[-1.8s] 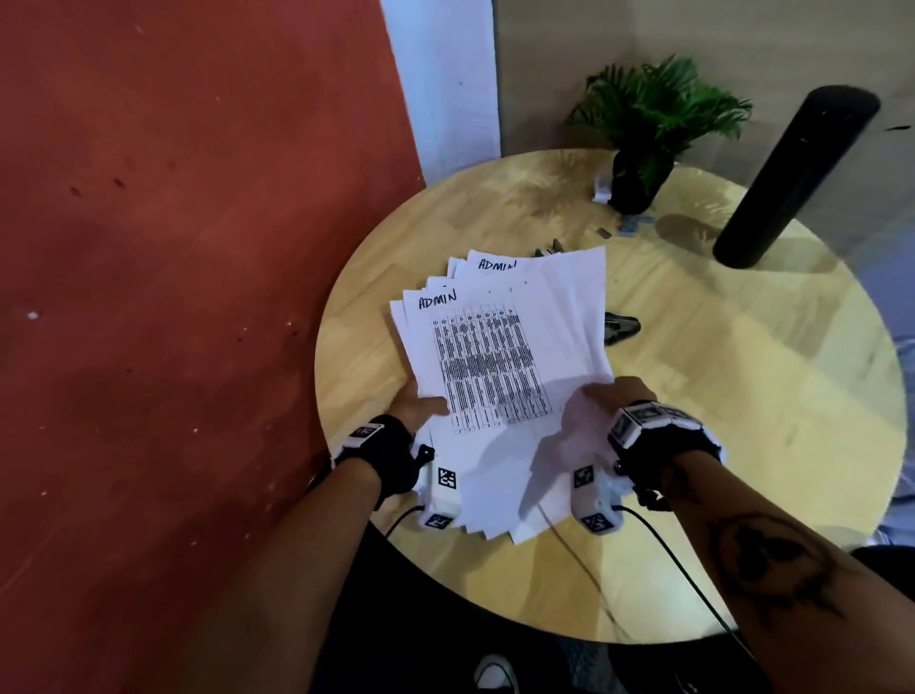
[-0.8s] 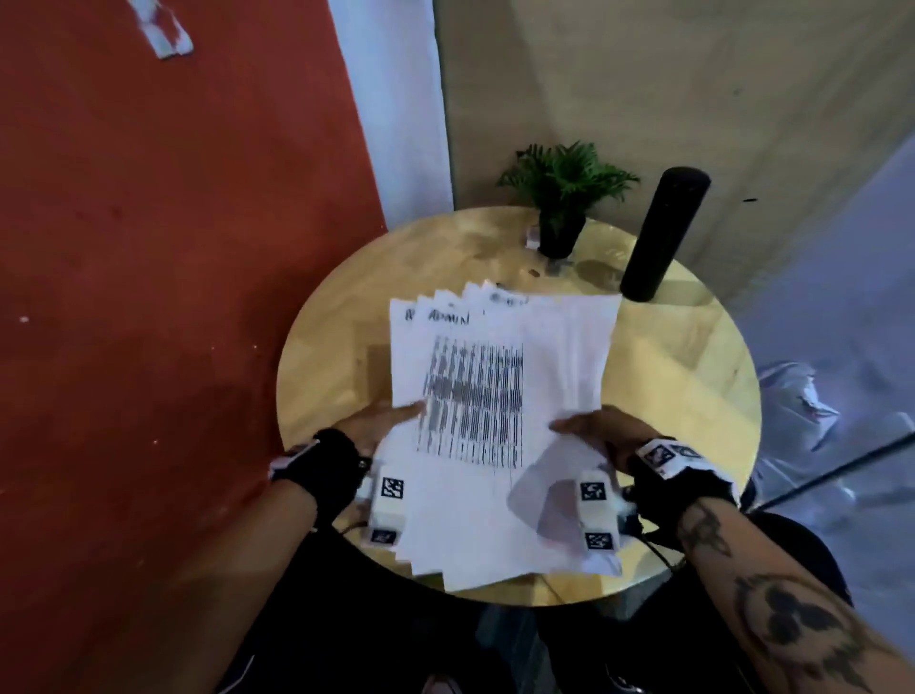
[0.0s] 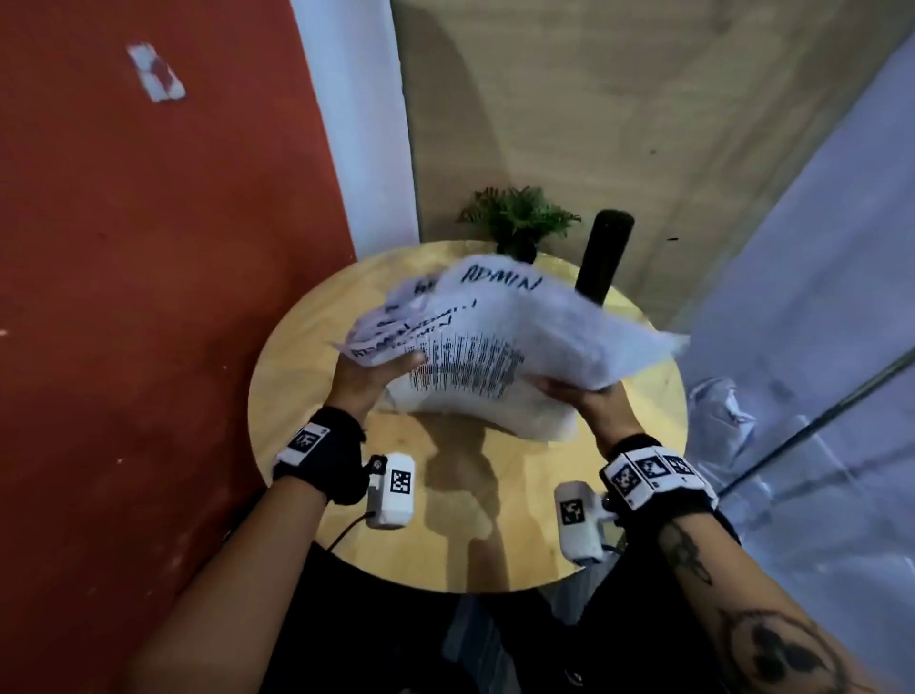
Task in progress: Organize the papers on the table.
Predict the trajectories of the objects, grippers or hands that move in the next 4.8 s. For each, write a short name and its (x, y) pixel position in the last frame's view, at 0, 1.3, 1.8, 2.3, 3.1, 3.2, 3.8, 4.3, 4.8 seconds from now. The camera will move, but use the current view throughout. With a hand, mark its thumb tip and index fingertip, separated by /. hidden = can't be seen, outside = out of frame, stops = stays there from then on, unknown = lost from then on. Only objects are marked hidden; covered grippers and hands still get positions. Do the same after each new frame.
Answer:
stack of printed ADMIN papers: (489, 355) (484, 360) (479, 366) (493, 327) (494, 366) (494, 365) (484, 346) (469, 359) (455, 361)
left hand: (422, 359)/(407, 321) (400, 269)/(379, 251) (359, 284)/(370, 268) (432, 320)/(408, 280) (419, 226)/(401, 246) (408, 235)/(400, 250) (417, 274)/(396, 267) (303, 244)/(368, 277) (271, 296)/(344, 289)
right hand: (535, 385)/(551, 351) (533, 356)/(541, 315) (533, 352)/(538, 329) (539, 321)/(544, 319) (557, 320)/(565, 268) (562, 317)/(581, 259) (539, 327)/(550, 314) (506, 336)/(543, 299) (507, 328)/(529, 302)

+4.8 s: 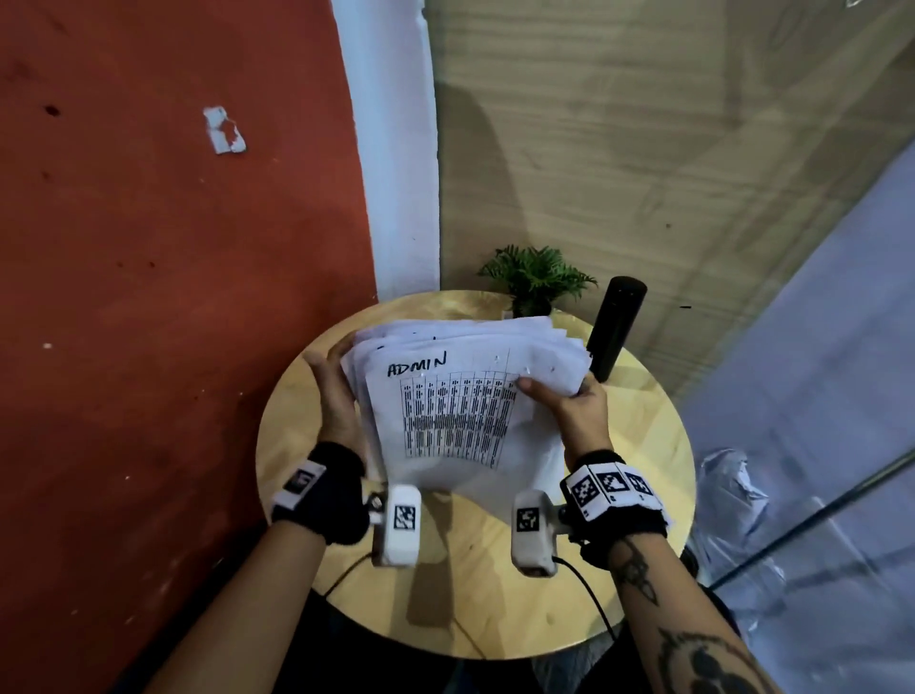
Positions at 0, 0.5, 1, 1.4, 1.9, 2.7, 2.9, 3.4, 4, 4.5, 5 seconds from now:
stack of printed ADMIN papers: (465, 412) (468, 413) (465, 414) (469, 413) (468, 413) (478, 457) (486, 475) (484, 529) (475, 520) (457, 522) (462, 522)
left hand: (300, 336)/(367, 334) (361, 308)/(360, 320) (399, 300)/(363, 299) (395, 299)/(369, 287) (380, 295)/(376, 285) (409, 374)/(412, 369) (415, 394)/(418, 408) (397, 446)/(401, 448) (422, 431)/(423, 446) (404, 458)/(373, 456) (409, 458)/(382, 452)
right hand: (517, 383)/(540, 361) (526, 378)/(550, 355) (522, 371)/(562, 295) (532, 384)/(524, 320) (537, 373)/(521, 316) (537, 402)/(551, 382) (540, 423)/(542, 420) (537, 480)/(546, 471) (515, 472)/(547, 467) (535, 464)/(537, 472) (529, 459)/(527, 467)

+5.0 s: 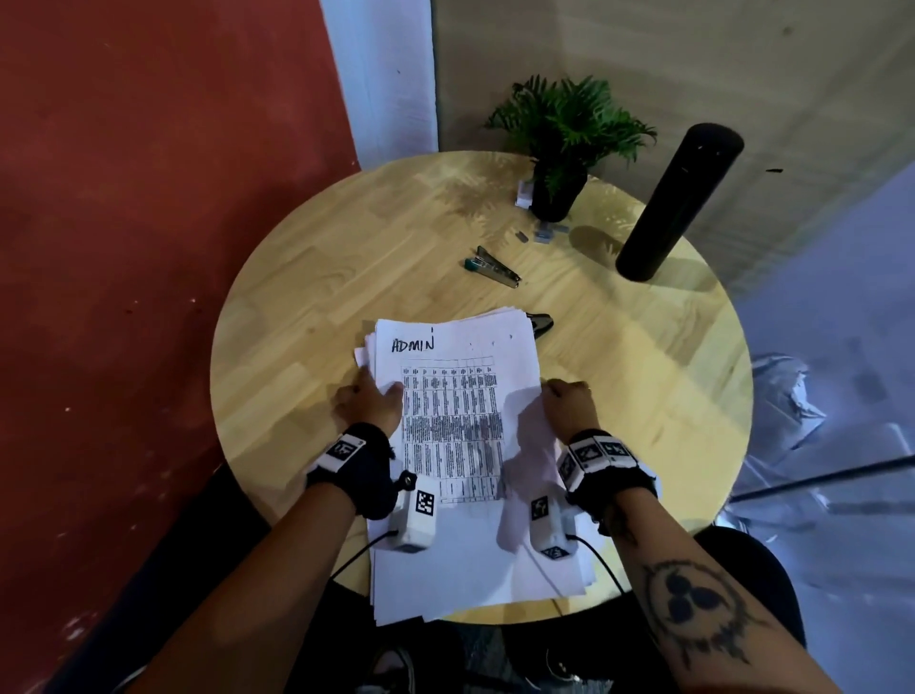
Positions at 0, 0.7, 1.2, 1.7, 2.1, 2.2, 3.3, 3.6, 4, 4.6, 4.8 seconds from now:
stack of printed ADMIN papers: (462, 458) (474, 419) (488, 311) (466, 413) (466, 412) (465, 418) (478, 426) (477, 419) (475, 393) (452, 405) (452, 407)
left hand: (397, 385)/(366, 375) (417, 375)/(399, 391) (371, 276)/(360, 237) (302, 227)/(310, 209) (225, 93)/(365, 181) (237, 154)/(341, 176) (346, 192)/(299, 191) (342, 191)/(305, 193) (401, 332)/(357, 258) (349, 276)/(320, 258) (324, 207)/(306, 240)
right hand: (544, 387)/(542, 393) (512, 373)/(522, 337) (594, 327)/(641, 279) (565, 300)/(768, 199) (580, 298)/(653, 197) (571, 303)/(612, 220) (614, 318)/(619, 285) (615, 304)/(635, 260) (551, 338)/(583, 295) (526, 307)/(674, 217) (530, 305)/(566, 237)

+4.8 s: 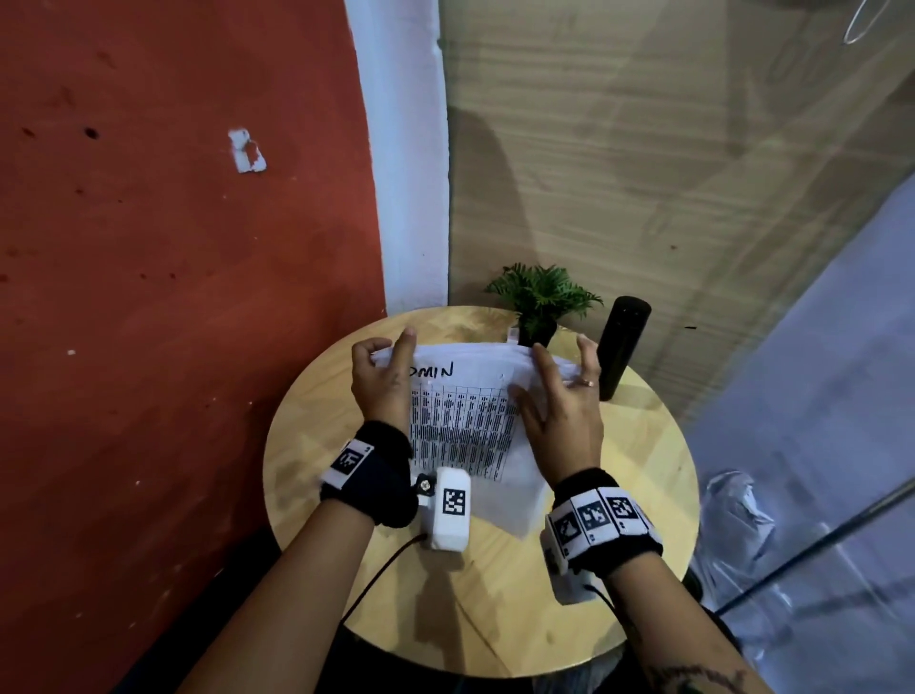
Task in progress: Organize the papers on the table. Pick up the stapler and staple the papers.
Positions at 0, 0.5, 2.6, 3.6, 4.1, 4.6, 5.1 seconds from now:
stack of printed ADMIN papers: (472, 432) (477, 431) (457, 478) stops
small metal stapler: hidden hidden (484, 370) (514, 508) stops
left hand: (412, 326)/(395, 343) (435, 402)/(402, 382) (406, 467)/(381, 462) (406, 464)/(394, 446) (408, 452)/(402, 472) (425, 456)/(415, 459) (430, 468)/(407, 448)
right hand: (515, 381)/(533, 347) (532, 430)/(582, 392) (482, 359)/(485, 363) (500, 527)/(520, 523) stops

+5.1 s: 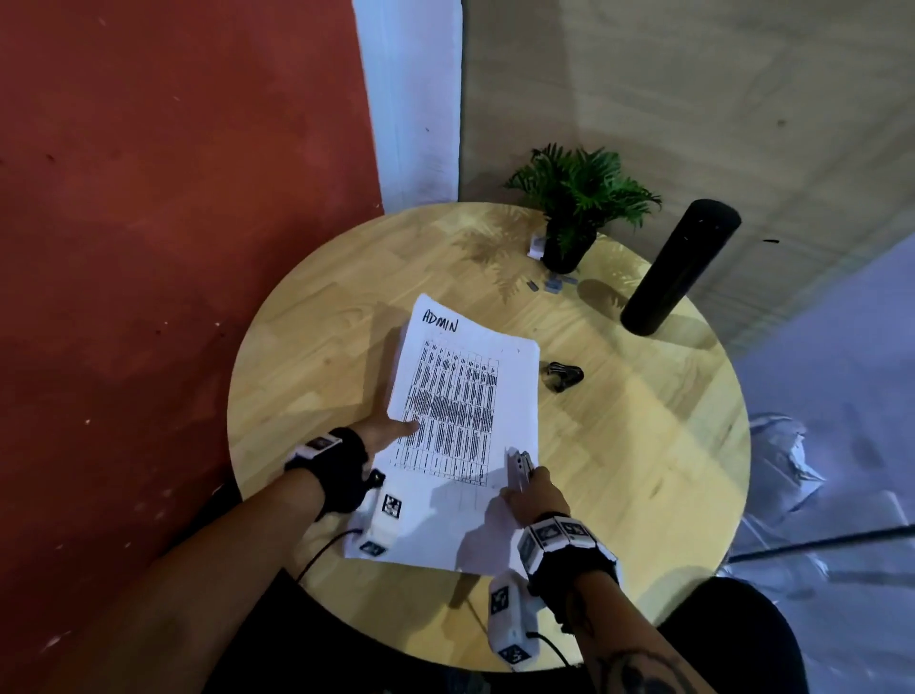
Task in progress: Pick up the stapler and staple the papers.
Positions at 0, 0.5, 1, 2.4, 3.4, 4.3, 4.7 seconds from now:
stack of printed ADMIN papers: (457, 429) (436, 551) stops
small metal stapler: (522, 468) (672, 363) (653, 407) (577, 402) (406, 309) (544, 294) (582, 425)
left hand: (425, 422)/(399, 392) (422, 366)/(409, 332) (395, 344)/(416, 331) (339, 369)/(324, 384) (340, 390)/(334, 392) (357, 376)/(348, 401) (351, 367)/(332, 371)
right hand: (508, 485)/(532, 477) (614, 371)/(623, 342) (613, 406)/(613, 410) (672, 290)/(562, 369) (360, 271)/(378, 299) (467, 246)/(481, 275) (542, 407)/(570, 358)

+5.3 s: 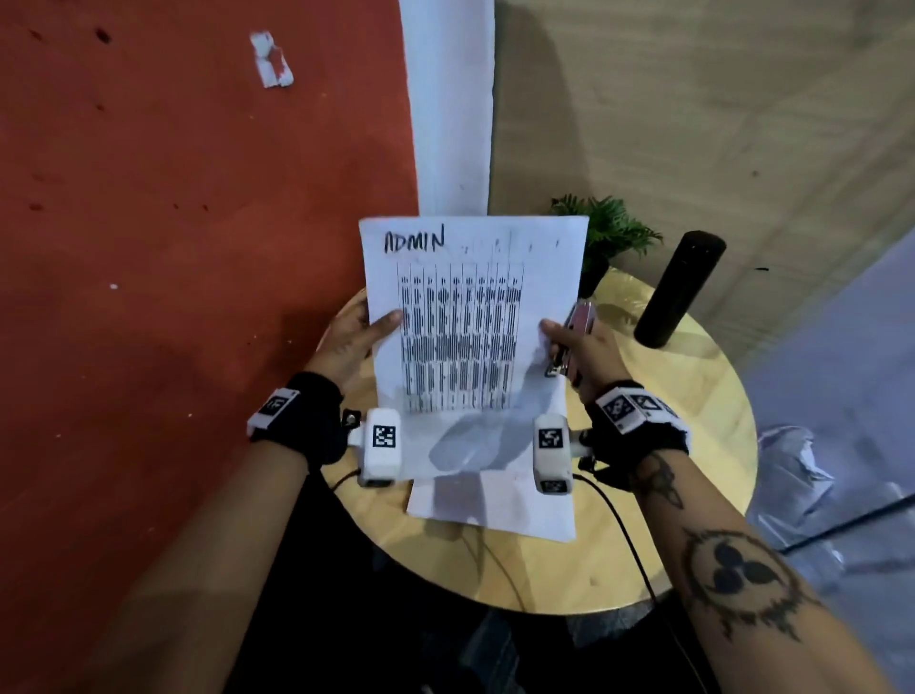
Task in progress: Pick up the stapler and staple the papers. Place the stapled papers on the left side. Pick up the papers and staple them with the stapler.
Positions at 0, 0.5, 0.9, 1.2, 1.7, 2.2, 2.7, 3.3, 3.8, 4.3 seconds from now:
stack of printed ADMIN papers: (493, 504) (493, 504) (493, 504) (493, 504) (493, 504) (531, 413) (533, 415) (601, 330) (606, 364) (625, 424)
set of printed ADMIN sheets: (469, 348) (339, 390) (361, 407) (372, 406) (353, 395) stops
small metal stapler: (572, 336) (556, 433) (584, 467) (583, 465) (594, 469) (593, 467) (592, 468) (644, 383) (641, 402) (649, 342)
left hand: (417, 300)/(404, 298) (321, 367)/(305, 363) (340, 387)/(314, 382) (385, 363)/(364, 346) (485, 391)/(448, 373) (491, 391)/(465, 394) (489, 392)/(465, 405) (520, 346)/(507, 337) (504, 305)/(489, 306) (483, 267)/(452, 259)
right hand: (542, 328)/(557, 328) (536, 432)/(540, 432) (564, 468)/(574, 471) (563, 467)/(574, 468) (581, 469)/(587, 474) (580, 470)/(590, 472) (578, 475)/(588, 471) (616, 367)/(634, 372) (616, 375)/(637, 373) (633, 337)/(636, 299)

